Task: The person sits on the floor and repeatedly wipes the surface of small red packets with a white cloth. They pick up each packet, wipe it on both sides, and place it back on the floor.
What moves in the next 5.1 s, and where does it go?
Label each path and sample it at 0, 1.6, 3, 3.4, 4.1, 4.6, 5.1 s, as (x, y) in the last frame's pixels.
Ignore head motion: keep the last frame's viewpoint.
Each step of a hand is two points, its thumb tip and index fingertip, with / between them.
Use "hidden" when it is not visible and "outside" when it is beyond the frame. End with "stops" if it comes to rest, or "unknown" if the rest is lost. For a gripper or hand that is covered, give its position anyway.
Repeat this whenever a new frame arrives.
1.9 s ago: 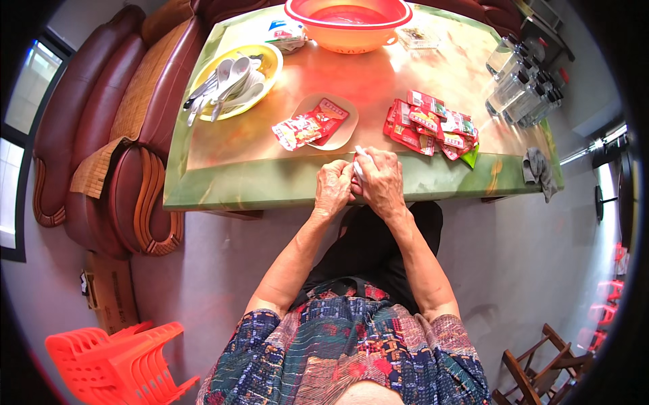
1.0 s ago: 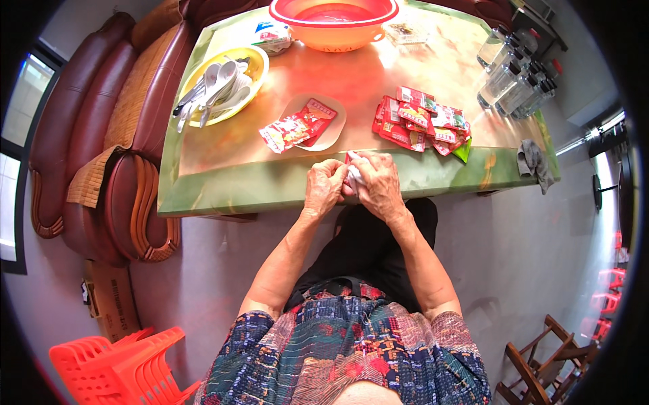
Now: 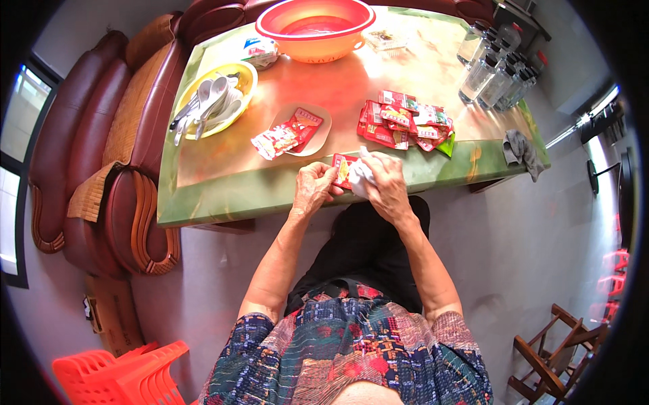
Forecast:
white cloth: (361, 173) (386, 171) (379, 188) (381, 172) (380, 176) (379, 177) (375, 178)
small red packet: (348, 172) (356, 175) (358, 174) (339, 157) (281, 126) stops
left hand: (338, 166)/(336, 174) (335, 166)/(336, 174) (341, 168)/(339, 173) (319, 151)/(322, 152) (266, 125)/(259, 129) (309, 113)/(299, 105) (404, 117)/(394, 101)
right hand: (369, 180)/(364, 152) (384, 181)/(387, 157) (386, 198)/(381, 180) (387, 184)/(384, 164) (385, 187)/(383, 168) (382, 188)/(382, 167) (377, 188)/(380, 170)

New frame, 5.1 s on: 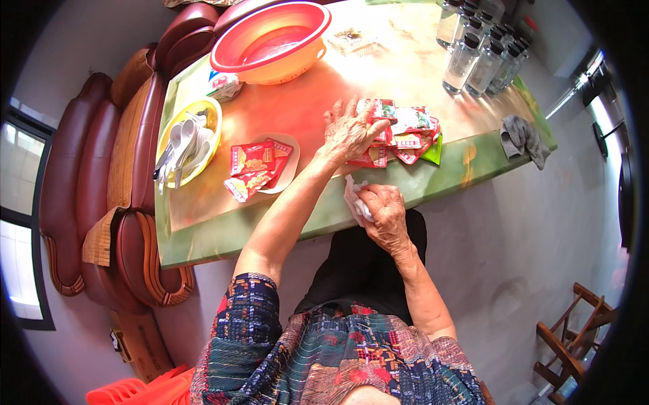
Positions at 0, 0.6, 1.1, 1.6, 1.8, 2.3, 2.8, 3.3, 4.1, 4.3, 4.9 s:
white cloth: (357, 200) (362, 208) (385, 203) (325, 204) (348, 187) (320, 200) (318, 206) (333, 229) (349, 206) (329, 227) (374, 205)
small red packet: (376, 109) (365, 140) (343, 189) (346, 184) (331, 199) (341, 186) (339, 188) (349, 190) (341, 193) (349, 194) (348, 195)
left hand: (383, 126)/(370, 108) (364, 174)/(361, 155) (349, 233)/(343, 202) (338, 236)/(334, 215) (339, 237)/(337, 215) (337, 237)/(329, 217) (314, 231)/(303, 217) (336, 198)/(343, 180) (333, 199)/(338, 176) (327, 193)/(339, 177) (348, 212)/(349, 187)
right hand: (361, 210)/(360, 192) (360, 210)/(359, 193) (387, 205)/(382, 193) (330, 210)/(332, 187) (354, 198)/(359, 175) (329, 206)/(322, 187) (325, 217)/(313, 209) (335, 229)/(325, 221) (357, 218)/(350, 193) (332, 230)/(323, 212) (382, 212)/(377, 191)

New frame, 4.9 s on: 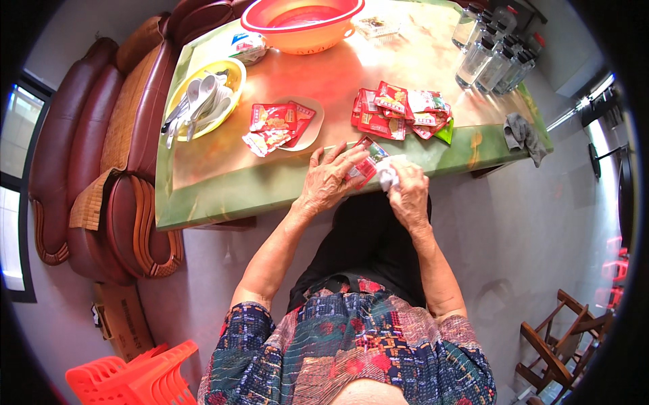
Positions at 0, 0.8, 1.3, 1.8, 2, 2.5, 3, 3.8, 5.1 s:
white cloth: (387, 175) (331, 166) (362, 159) (396, 177) (411, 159) (351, 157) (341, 185) (348, 191) (342, 168)
small red packet: (365, 162) (349, 147) (348, 159) (363, 177) (358, 167) (348, 177) (357, 163) stops
left hand: (362, 180)/(365, 155) (364, 201)/(363, 181) (357, 199)/(359, 177) (344, 188)/(345, 178) (338, 168)/(340, 162) (337, 167)/(342, 165) (328, 161)/(341, 166) (335, 166)/(342, 164) (332, 162)/(343, 165)
right hand: (394, 183)/(391, 162) (339, 170)/(332, 157) (365, 163)/(364, 143) (398, 176)/(399, 163) (410, 158)/(413, 146) (354, 163)/(356, 142) (354, 194)/(345, 173) (363, 200)/(353, 172) (351, 184)/(347, 161)

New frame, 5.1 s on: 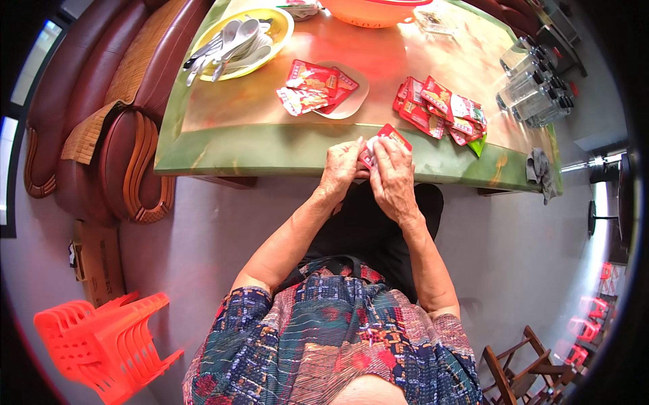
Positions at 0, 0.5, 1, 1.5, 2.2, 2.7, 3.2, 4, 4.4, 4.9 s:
white cloth: (372, 150) (388, 140) (367, 167) (369, 140) (368, 159) (368, 166) (398, 144) (395, 146) (393, 146) (390, 145)
small red packet: (385, 146) (381, 158) (386, 150) (386, 147) (386, 144) (384, 146) (376, 154) (323, 106) stops
left hand: (363, 141)/(372, 146) (368, 145)/(374, 144) (359, 136)/(368, 145) (366, 146)/(372, 145) (366, 145)/(372, 143) (364, 145)/(371, 144) (367, 152)/(368, 143) (318, 108)/(305, 94) (351, 105)/(345, 91) (420, 97)/(403, 96)
right hand: (376, 168)/(379, 144) (391, 142)/(397, 124) (377, 189)/(367, 160) (371, 158)/(373, 133) (383, 178)/(378, 156) (379, 188)/(371, 172) (405, 163)/(403, 145) (401, 168)/(401, 148) (397, 170)/(399, 149) (395, 173)/(398, 153)

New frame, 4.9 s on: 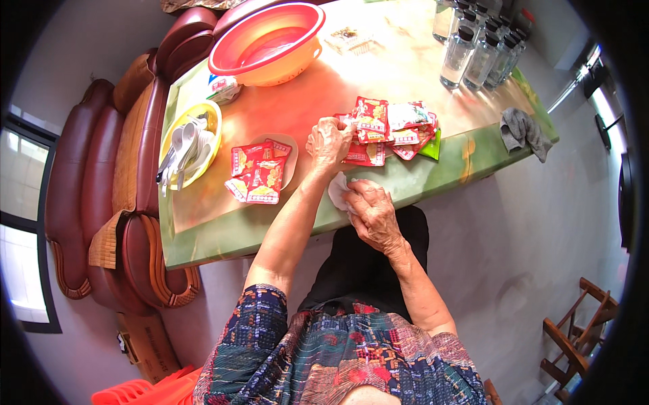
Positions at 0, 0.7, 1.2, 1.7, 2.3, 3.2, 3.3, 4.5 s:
white cloth: (339, 190) (343, 200) (369, 190) (329, 190) (326, 226) (317, 211) (318, 210) (319, 215)
small red packet: (347, 127) (359, 130) (322, 182) (323, 212) (333, 204) hidden hidden (316, 204)
left hand: (357, 126)/(343, 132) (363, 153)/(363, 133) (301, 180)/(311, 180) (314, 209)/(323, 208) (313, 210)/(324, 207) (307, 205)/(315, 218) (308, 206)/(316, 217) (308, 209)/(321, 212)
right hand: (355, 213)/(347, 195) (355, 212)/(348, 192) (375, 196)/(372, 180) (337, 210)/(336, 186) (335, 233)/(328, 212) (321, 208)/(318, 186) (323, 207)/(321, 185) (321, 202)/(322, 181)

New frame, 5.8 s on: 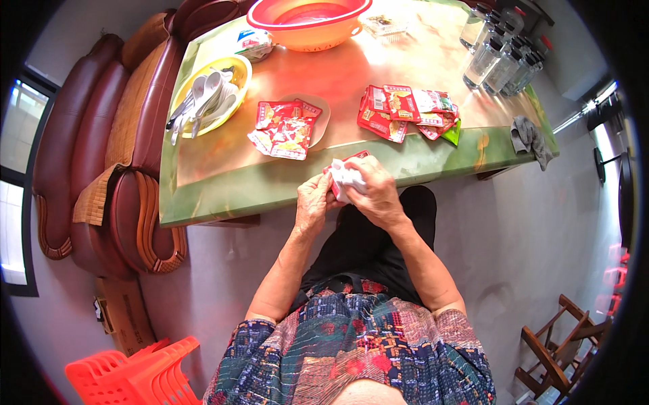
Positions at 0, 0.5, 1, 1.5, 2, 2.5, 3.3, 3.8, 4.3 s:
white cloth: (346, 179) (356, 177) (402, 173) (348, 158) (353, 169) (353, 154) (366, 192) (399, 165) (370, 164)
small red packet: (348, 172) (350, 174) (351, 137) (348, 169) (359, 163) (349, 163) (364, 162) (357, 162) (353, 163)
left hand: (328, 171)/(339, 176) (329, 172)/(339, 173) (341, 163)/(342, 150) (352, 195)/(357, 185) (354, 195)/(357, 186) (354, 194)/(355, 188) (367, 166)/(364, 143) (348, 152)/(343, 151) (348, 158)/(349, 155)
right hand: (349, 186)/(352, 159) (363, 188)/(356, 171) (400, 175)/(404, 157) (354, 173)/(351, 155) (362, 189)/(353, 176) (357, 166)/(357, 145) (371, 205)/(359, 193) (400, 178)/(398, 156) (376, 178)/(374, 156)

